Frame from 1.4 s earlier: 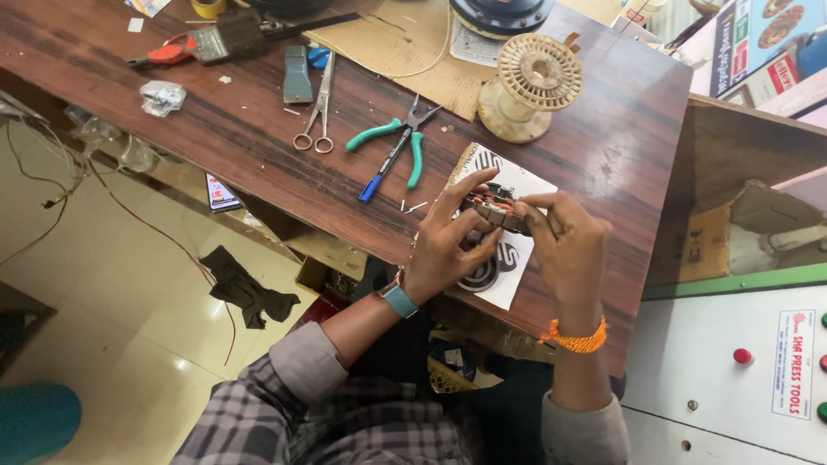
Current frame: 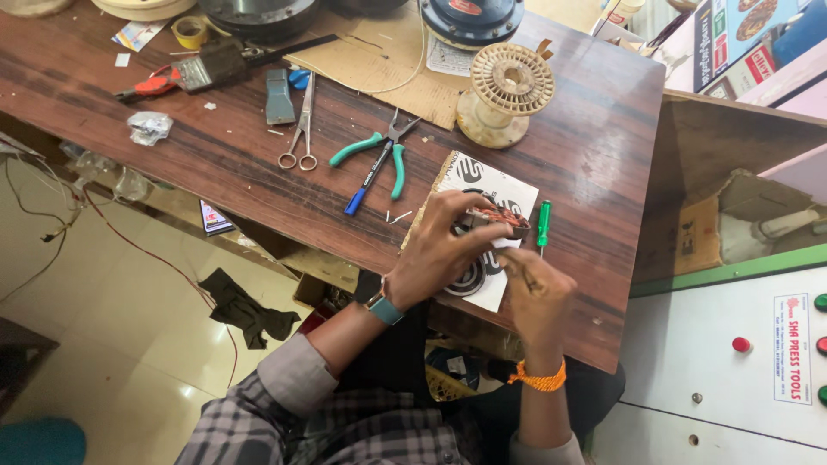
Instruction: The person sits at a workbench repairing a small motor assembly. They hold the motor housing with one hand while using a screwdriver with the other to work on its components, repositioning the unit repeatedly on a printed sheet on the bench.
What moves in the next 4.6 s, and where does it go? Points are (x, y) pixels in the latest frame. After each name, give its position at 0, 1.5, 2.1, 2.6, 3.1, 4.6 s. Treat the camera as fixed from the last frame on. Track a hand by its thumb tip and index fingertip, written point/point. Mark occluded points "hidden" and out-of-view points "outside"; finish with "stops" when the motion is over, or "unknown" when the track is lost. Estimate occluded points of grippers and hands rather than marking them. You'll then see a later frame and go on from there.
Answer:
left hand: (496, 248)/(507, 227) (501, 243)/(502, 210) (494, 243)/(493, 210) (485, 260)/(492, 244) (482, 238)/(469, 236) (489, 256)/(482, 243)
right hand: (503, 255)/(504, 247) (545, 235)/(548, 231) (511, 261)/(510, 251) (484, 280)/(483, 274) (498, 208)/(505, 201) (496, 274)/(495, 269)

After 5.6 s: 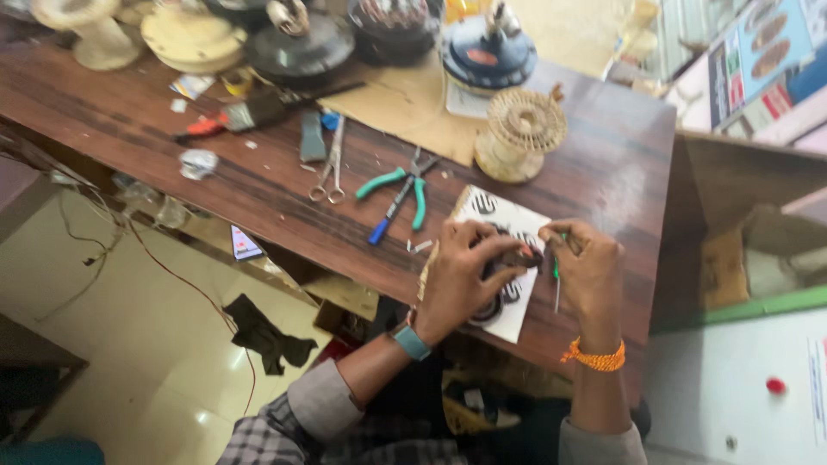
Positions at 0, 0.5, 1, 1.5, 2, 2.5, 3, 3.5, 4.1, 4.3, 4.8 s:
left hand: (521, 275)/(517, 244) (518, 273)/(513, 241) (512, 276)/(516, 239) (499, 272)/(482, 267) (501, 272)/(487, 266) (522, 277)/(518, 243) (510, 277)/(511, 246) (502, 300)/(503, 282) (501, 268)/(481, 264) (512, 283)/(508, 231) (514, 275)/(518, 243)
right hand: (544, 235)/(546, 232) (536, 275)/(541, 270) (516, 284)/(517, 275) (521, 282)/(526, 276) (511, 232)/(516, 229) (549, 243)/(551, 238) (517, 280)/(519, 277) (505, 312)/(504, 305) (515, 235)/(523, 232) (518, 225)/(522, 219) (545, 279)/(543, 264)

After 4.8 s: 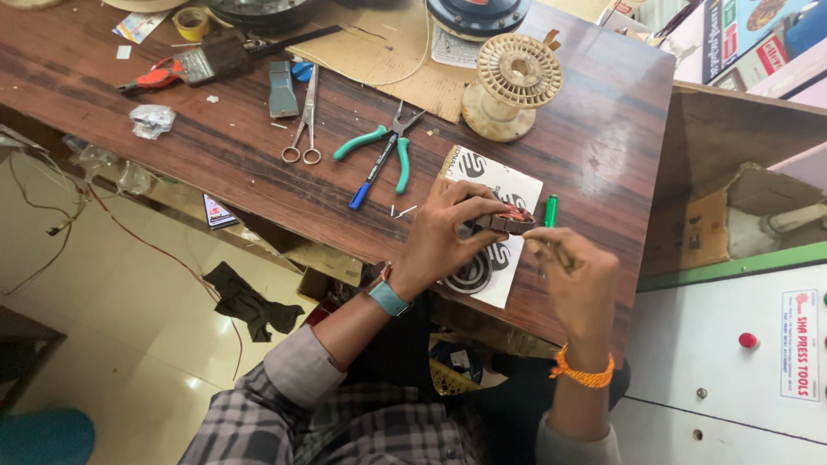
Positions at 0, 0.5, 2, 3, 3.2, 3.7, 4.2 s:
motor stator with copper windings: (504, 220) (503, 211) (498, 204) (503, 212) stops
left hand: (503, 240)/(507, 207) (487, 228)/(513, 225) (482, 223)/(482, 206) (476, 231)/(509, 222) (486, 229)/(507, 201) (465, 223)/(503, 195) (472, 242)/(496, 237)
right hand: (535, 243)/(533, 228) (502, 241)/(500, 229) (519, 191)/(523, 189) (502, 239)/(507, 236) (506, 242)/(509, 240) (494, 247)/(498, 246) (475, 258)/(478, 250)

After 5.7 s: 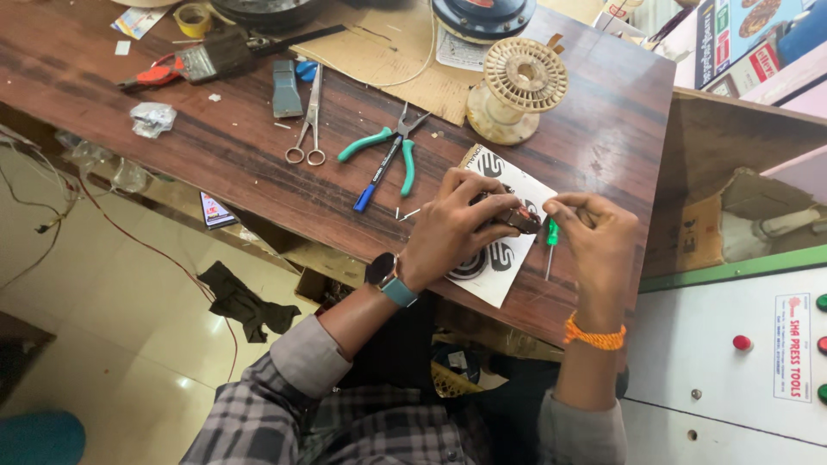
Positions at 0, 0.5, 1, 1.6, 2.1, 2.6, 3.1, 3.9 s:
motor stator with copper windings: (512, 216) (512, 214) (511, 212) (494, 203) (515, 215) (512, 215) (498, 206) (515, 215)
left hand: (515, 235)/(517, 199) (515, 234)/(522, 203) (504, 240)/(493, 229) (491, 219)/(479, 219) (521, 233)/(518, 200) (503, 234)/(530, 222) (490, 228)/(476, 224) (514, 234)/(519, 199)
right hand: (547, 201)/(551, 195) (509, 242)/(516, 237) (500, 257)/(502, 250) (513, 187)/(518, 182) (546, 204)/(549, 200) (502, 239)/(508, 237) (517, 227)/(524, 225) (551, 197)/(556, 197)

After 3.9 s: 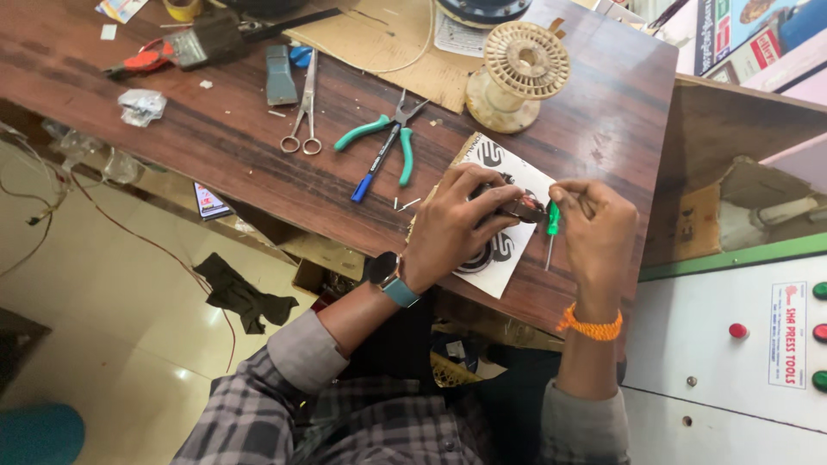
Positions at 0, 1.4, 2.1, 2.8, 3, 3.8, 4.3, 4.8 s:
motor stator with copper windings: (516, 205) (500, 197) (512, 205) (505, 200) (499, 196) (514, 204) (510, 204) (496, 195)
left hand: (514, 225)/(520, 188) (493, 213)/(479, 209) (516, 225)/(516, 189) (495, 226)/(480, 219) (488, 220)/(474, 216) (517, 224)/(517, 189) (501, 235)/(523, 215) (479, 220)/(468, 214)
right hand: (552, 187)/(556, 186) (516, 187)/(522, 184) (556, 232)/(557, 221) (498, 255)/(500, 244) (516, 216)/(521, 213) (566, 216)/(567, 208) (494, 245)/(495, 235) (513, 215)/(520, 211)

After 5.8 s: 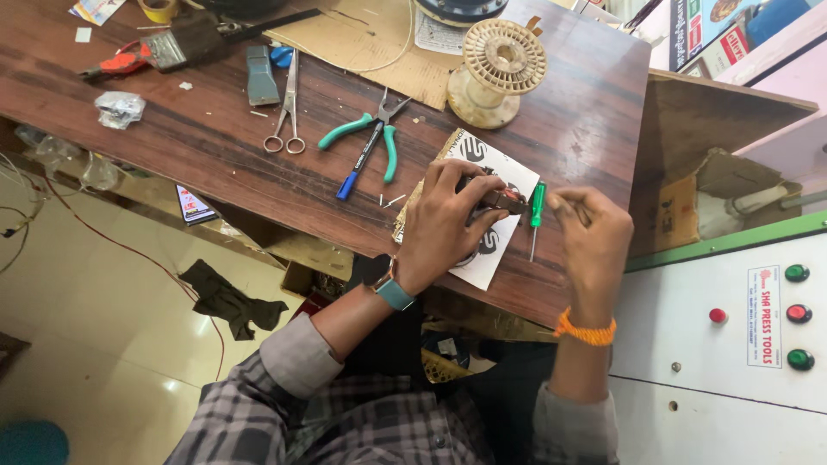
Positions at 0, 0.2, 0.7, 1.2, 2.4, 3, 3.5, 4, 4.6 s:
motor stator with copper windings: (499, 199) (497, 200) (492, 195) (484, 188) (497, 198) (496, 197) (495, 198) (491, 195) (488, 189)
left hand: (504, 216)/(498, 182) (504, 216)/(498, 183) (479, 229)/(484, 218) (477, 204)/(461, 205) (502, 215)/(498, 182) (495, 215)/(494, 180) (494, 214)/(493, 179) (467, 228)/(477, 218) (475, 205)/(460, 203)
right hand: (551, 196)/(553, 194) (536, 228)/(537, 224) (468, 256)/(472, 247) (502, 173)/(509, 170) (527, 235)/(524, 226) (492, 244)/(492, 233) (504, 255)/(501, 240) (466, 256)/(466, 244) (498, 165)/(501, 160)

